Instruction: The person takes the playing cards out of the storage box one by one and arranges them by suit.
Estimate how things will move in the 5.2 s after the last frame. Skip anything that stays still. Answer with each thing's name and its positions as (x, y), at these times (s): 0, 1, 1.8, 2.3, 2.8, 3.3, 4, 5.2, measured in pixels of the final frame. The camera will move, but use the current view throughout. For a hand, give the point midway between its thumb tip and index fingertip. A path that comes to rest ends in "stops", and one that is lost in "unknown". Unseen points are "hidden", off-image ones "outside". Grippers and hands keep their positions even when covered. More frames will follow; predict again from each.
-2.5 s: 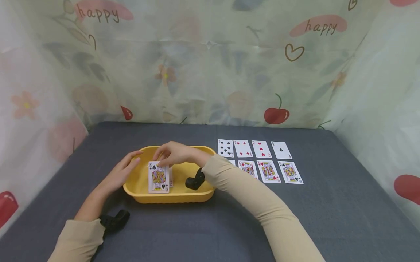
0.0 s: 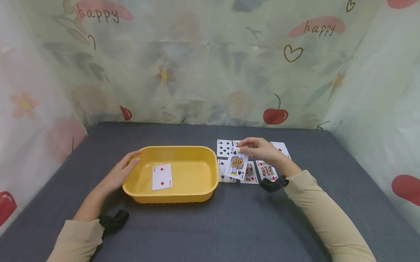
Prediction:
king of spades playing card: (237, 163) (230, 196) (228, 201) stops
right hand: (238, 148) (228, 178) (227, 175) (211, 156) (188, 152) (174, 155) (163, 163) (163, 175)

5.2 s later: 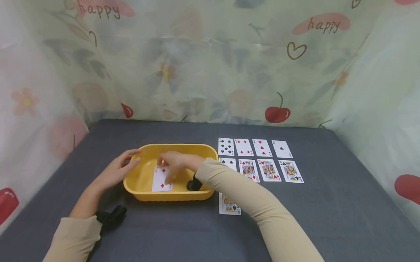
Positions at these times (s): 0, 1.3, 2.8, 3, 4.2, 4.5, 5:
two of diamonds playing card: (163, 178) (170, 165) (225, 154) (231, 155) (252, 187) (254, 193) (255, 197)
right hand: (165, 173) (173, 154) (227, 142) (234, 143) (252, 170) (253, 175) (254, 179)

